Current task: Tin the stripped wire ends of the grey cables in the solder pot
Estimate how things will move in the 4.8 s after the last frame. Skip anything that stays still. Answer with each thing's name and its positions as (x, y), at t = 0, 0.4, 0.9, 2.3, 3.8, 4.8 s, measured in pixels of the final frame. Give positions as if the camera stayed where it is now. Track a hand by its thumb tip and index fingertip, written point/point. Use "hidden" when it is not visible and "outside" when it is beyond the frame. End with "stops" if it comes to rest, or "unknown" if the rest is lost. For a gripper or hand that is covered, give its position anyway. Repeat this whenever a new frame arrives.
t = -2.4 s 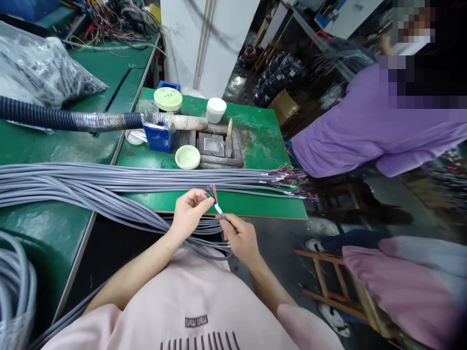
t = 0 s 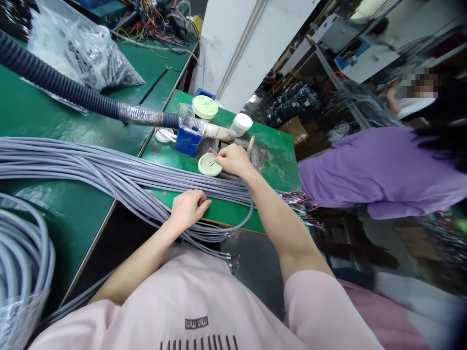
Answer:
grey multi-core cable: (250, 214) (261, 204) (257, 201) (266, 204) (253, 257) (250, 258)
left hand: (209, 201)/(205, 205) (210, 200)/(203, 207) (209, 198)/(203, 205) (209, 198)/(202, 205) (231, 206)/(224, 199) (245, 224)/(240, 225)
right hand: (220, 159)/(219, 163) (248, 153)/(246, 155) (242, 155)/(241, 154) (245, 154)/(244, 160) (236, 202)/(235, 214) (246, 225)/(239, 217)

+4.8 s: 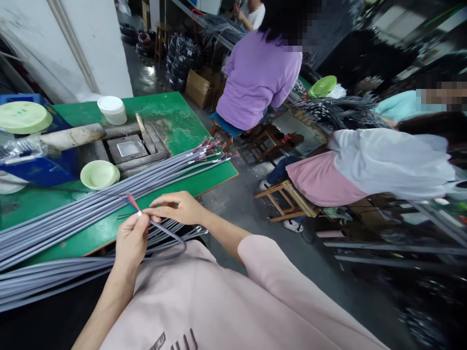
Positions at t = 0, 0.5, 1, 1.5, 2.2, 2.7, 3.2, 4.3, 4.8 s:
grey multi-core cable: (175, 237) (172, 246) (159, 255) (147, 255) (141, 251) (144, 241) (143, 242) (140, 180) (136, 183)
left hand: (150, 215)/(155, 216) (167, 222)/(172, 227) (149, 232)/(163, 231) (125, 235)/(142, 229) (105, 228)/(126, 229) (134, 227)/(146, 225) (129, 225)/(141, 230) (98, 239)/(101, 230) (94, 236)/(96, 230)
right hand: (151, 215)/(146, 212) (148, 210)/(156, 217) (145, 214)/(141, 214) (130, 216)/(129, 218) (138, 231)/(116, 246) (113, 215)/(119, 217) (111, 217)/(118, 222) (75, 157)/(81, 161) (74, 161)/(80, 166)

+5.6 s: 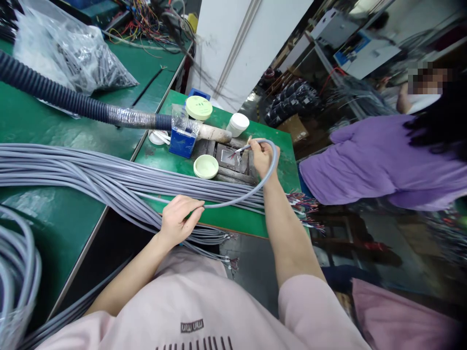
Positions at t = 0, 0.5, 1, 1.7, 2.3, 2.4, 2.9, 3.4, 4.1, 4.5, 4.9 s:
grey multi-core cable: (260, 186) (269, 197) (241, 254) (245, 251) (245, 251) (245, 255) (259, 212) (261, 226) (273, 211) stops
grey multi-core cable: hidden hidden hidden hidden hidden hidden hidden hidden (245, 251) (248, 269) (246, 272)
left hand: (202, 208)/(207, 205) (202, 208)/(208, 205) (227, 225)/(229, 235) (235, 238)/(232, 246) (230, 233)/(228, 245) (231, 230)/(229, 248) (233, 215)/(234, 206) (242, 225)/(233, 222) (243, 229)/(239, 226) (248, 234)/(239, 232) (233, 222)/(229, 219)
right hand: (252, 140)/(248, 144) (257, 146)/(251, 149) (240, 244)/(232, 241) (232, 246)/(228, 251) (229, 248)/(225, 250) (231, 252)/(225, 251) (261, 264)/(264, 279) (250, 242)/(238, 233) (244, 253)/(232, 242) (240, 243)/(232, 247) (238, 247)/(228, 248)

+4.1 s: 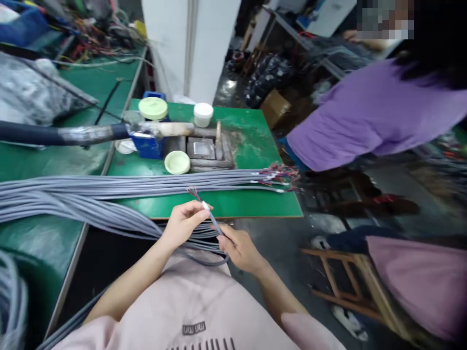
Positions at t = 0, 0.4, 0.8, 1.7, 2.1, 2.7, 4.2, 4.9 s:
grey multi-core cable: (220, 233) (222, 250) (219, 253) (220, 215) (206, 212) (222, 210) (233, 198) (222, 214)
left hand: (210, 213)/(210, 211) (213, 216)/(210, 217) (196, 208)/(196, 207) (201, 201)/(199, 204) (185, 175)/(188, 183) (200, 197)/(201, 203) (179, 204)/(179, 206) (179, 205)/(179, 208)
right hand: (222, 236)/(210, 229) (214, 227)/(209, 233) (210, 231)/(205, 235) (208, 204)/(201, 203) (186, 168)/(187, 178) (176, 160)/(180, 166) (206, 146)/(208, 152) (175, 161)/(179, 165)

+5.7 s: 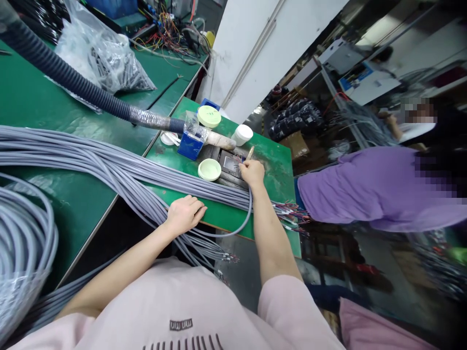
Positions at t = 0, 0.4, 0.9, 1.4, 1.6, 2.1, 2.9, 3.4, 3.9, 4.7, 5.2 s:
grey multi-core cable: (247, 219) (246, 219) (245, 221) (235, 233) (228, 227) (224, 222) (225, 230) (272, 232) (259, 213) (253, 213) (254, 199)
left hand: (206, 208)/(202, 209) (206, 208)/(202, 209) (206, 204)/(205, 204) (220, 198)/(217, 199) (215, 198)/(214, 199) (218, 204)/(221, 205) (212, 194)/(214, 196) (206, 199)/(207, 199) (185, 193)/(188, 191) stops
right hand: (241, 165)/(239, 169) (239, 166)/(238, 169) (232, 182)/(235, 193) (221, 201)/(222, 211) (218, 209)/(214, 219) (220, 202)/(216, 209) (229, 208)/(223, 199) (252, 175)/(241, 171) (220, 151)/(220, 160) (218, 152)/(218, 158) (245, 147)/(244, 154)

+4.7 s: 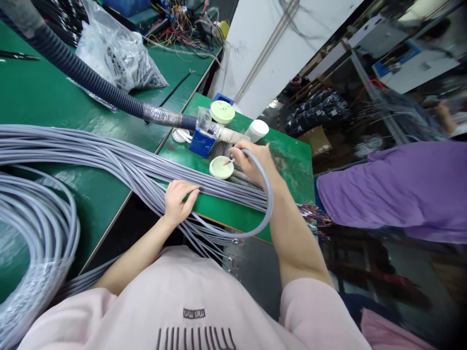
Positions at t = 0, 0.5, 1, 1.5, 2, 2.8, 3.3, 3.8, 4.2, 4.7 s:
grey multi-core cable: (268, 214) (269, 198) (267, 195) (272, 265) (252, 260) (243, 253) (250, 260) (241, 254) (239, 257) (239, 263)
left hand: (197, 191)/(200, 189) (198, 191)/(200, 188) (198, 191)/(201, 188) (236, 207)/(239, 214) (245, 218)/(244, 228) (243, 219)/(241, 230) (249, 226)/(239, 241) (233, 211)/(226, 210) (231, 209)/(227, 207) (228, 207)/(222, 208)
right hand: (231, 148)/(231, 155) (260, 143)/(259, 151) (257, 144)/(257, 152) (253, 235)/(244, 225) (247, 239)/(233, 240) (237, 238)/(229, 247) (245, 234)/(226, 250) (234, 223)/(228, 234) (230, 222)/(224, 233) (228, 224)/(222, 234)

